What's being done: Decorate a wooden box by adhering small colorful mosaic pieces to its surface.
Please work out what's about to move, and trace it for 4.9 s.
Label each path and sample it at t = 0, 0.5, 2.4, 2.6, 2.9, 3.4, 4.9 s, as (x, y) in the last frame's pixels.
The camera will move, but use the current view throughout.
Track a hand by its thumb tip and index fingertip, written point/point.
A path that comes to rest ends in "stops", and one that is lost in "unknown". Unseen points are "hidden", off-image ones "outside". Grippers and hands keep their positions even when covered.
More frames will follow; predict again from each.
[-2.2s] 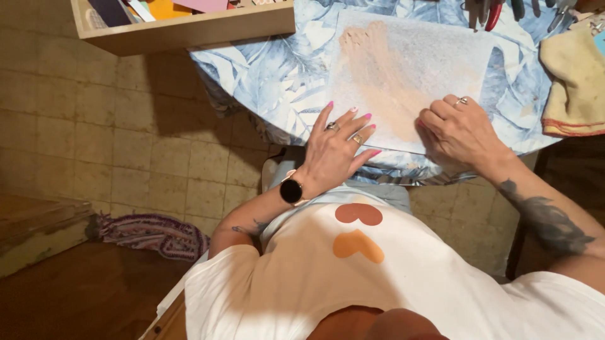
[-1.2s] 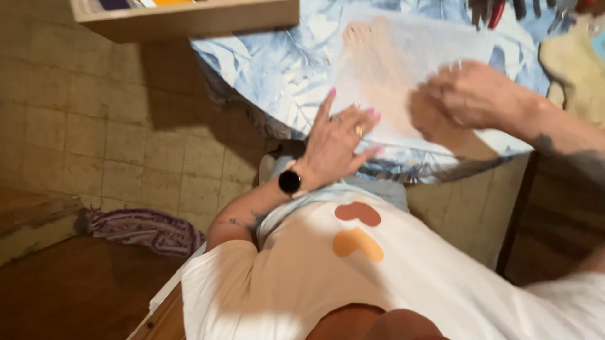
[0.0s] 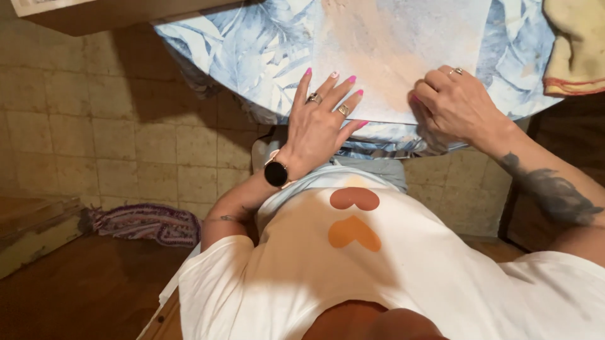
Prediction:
left hand: (366, 120)/(362, 92) (358, 126)/(359, 95) (367, 129)/(364, 94) (365, 132)/(362, 95) (367, 137)/(362, 93) (366, 138)/(362, 93) (372, 132)/(364, 92)
right hand: (412, 98)/(421, 93) (334, 28)/(353, 41) (355, 52)/(358, 59) unknown

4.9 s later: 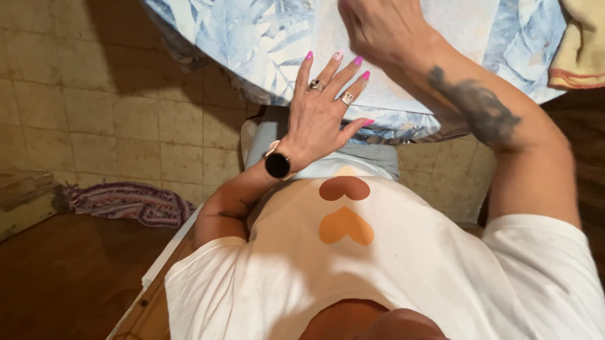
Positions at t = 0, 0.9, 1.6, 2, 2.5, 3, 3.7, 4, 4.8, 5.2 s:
left hand: (374, 119)/(368, 75) (382, 75)/(379, 73) (366, 110)/(366, 79) (372, 117)/(366, 81) (375, 84)/(374, 54) (382, 80)/(388, 63) (363, 101)/(359, 74) (368, 105)/(360, 73) (392, 72)/(400, 63) (390, 85)/(401, 67)
right hand: (352, 13)/(365, 24) (395, 65)/(391, 79) (367, 23)/(386, 29) (359, 37)/(368, 42) (401, 77)/(405, 74) (394, 70)/(397, 85) (353, 25)/(364, 25) (363, 53)/(363, 48) (396, 77)/(379, 79) (400, 77)/(381, 79)

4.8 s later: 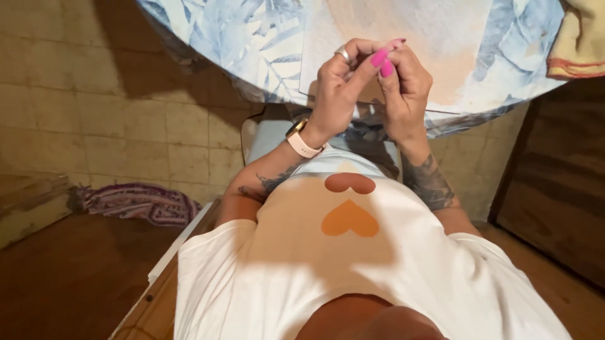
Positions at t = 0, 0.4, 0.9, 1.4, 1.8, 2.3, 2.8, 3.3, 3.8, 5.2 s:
small round pink mosaic tile: (386, 57) (386, 64) (377, 50) (380, 55) (383, 60) (386, 65) (388, 65) (382, 65) (373, 62) outside
left hand: (382, 60)/(391, 51) (382, 73)/(393, 56) (368, 82)/(363, 51) (356, 93)/(352, 70) (371, 89)/(365, 62) (374, 74)/(387, 52) (381, 78)/(387, 58) (375, 79)/(382, 59) (368, 77)/(370, 59) outside
right hand: (387, 65)/(372, 68) (391, 65)/(374, 69) (379, 46)/(376, 53) (351, 30)/(352, 35) (433, 89)/(438, 67) (392, 65)/(378, 75) (398, 66)/(383, 73) (387, 64)/(379, 77) (382, 62)/(368, 69) outside

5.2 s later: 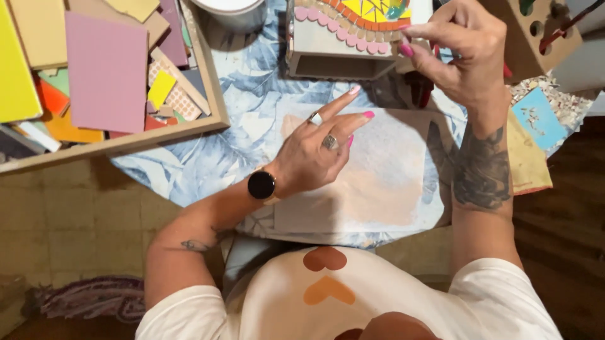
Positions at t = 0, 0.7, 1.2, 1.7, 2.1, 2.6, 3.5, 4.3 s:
small round pink mosaic tile: (405, 39) (388, 43) (401, 48) stops
right hand: (403, 40)/(409, 25) (390, 46)/(391, 34) (404, 50)/(405, 40) (397, 46)/(401, 42) (398, 47)/(400, 43) (401, 48)/(401, 42) (413, 54)/(414, 34) (415, 54)/(421, 39)

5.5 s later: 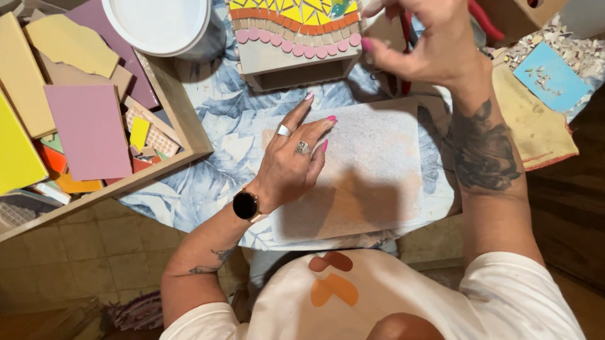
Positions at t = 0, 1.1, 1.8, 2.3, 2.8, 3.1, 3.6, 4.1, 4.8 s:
small round pink mosaic tile: (333, 49) (333, 49) (333, 49) (333, 49) (333, 49) (334, 52) (374, 69) (331, 205) (310, 228)
left hand: (320, 141)/(330, 122) (320, 140)/(329, 122) (320, 140)/(329, 122) (319, 140)/(328, 123) (321, 142)/(329, 124) (321, 142)/(329, 125) (317, 146)/(322, 129) (322, 237)/(318, 221) (301, 251)/(298, 242)
right hand: (369, 33)/(370, 16) (350, 49)/(351, 28) (353, 57)/(348, 29) (339, 53)/(344, 39) (336, 60)/(343, 46) (328, 59)/(343, 46) (371, 68)/(377, 54) (330, 221)/(331, 213) (305, 239)/(316, 225)

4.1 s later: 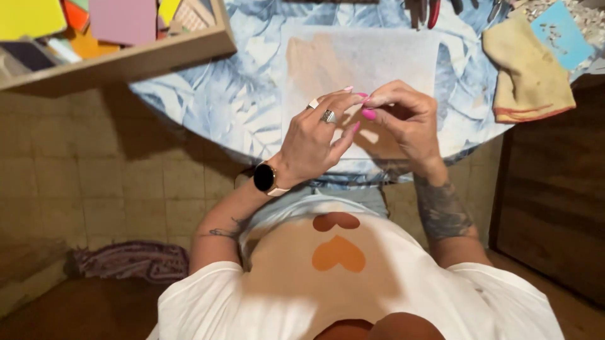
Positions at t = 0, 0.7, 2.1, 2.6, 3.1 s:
small round pink mosaic tile: (366, 102) (341, 121) (251, 69) (294, 71) (282, 77)
left hand: (357, 123)/(361, 97) (334, 133)/(334, 121) unknown
right hand: (365, 113)/(368, 102) (337, 128)/(350, 115) (261, 73)/(250, 71) (301, 73)/(293, 74) (285, 82)/(278, 80)

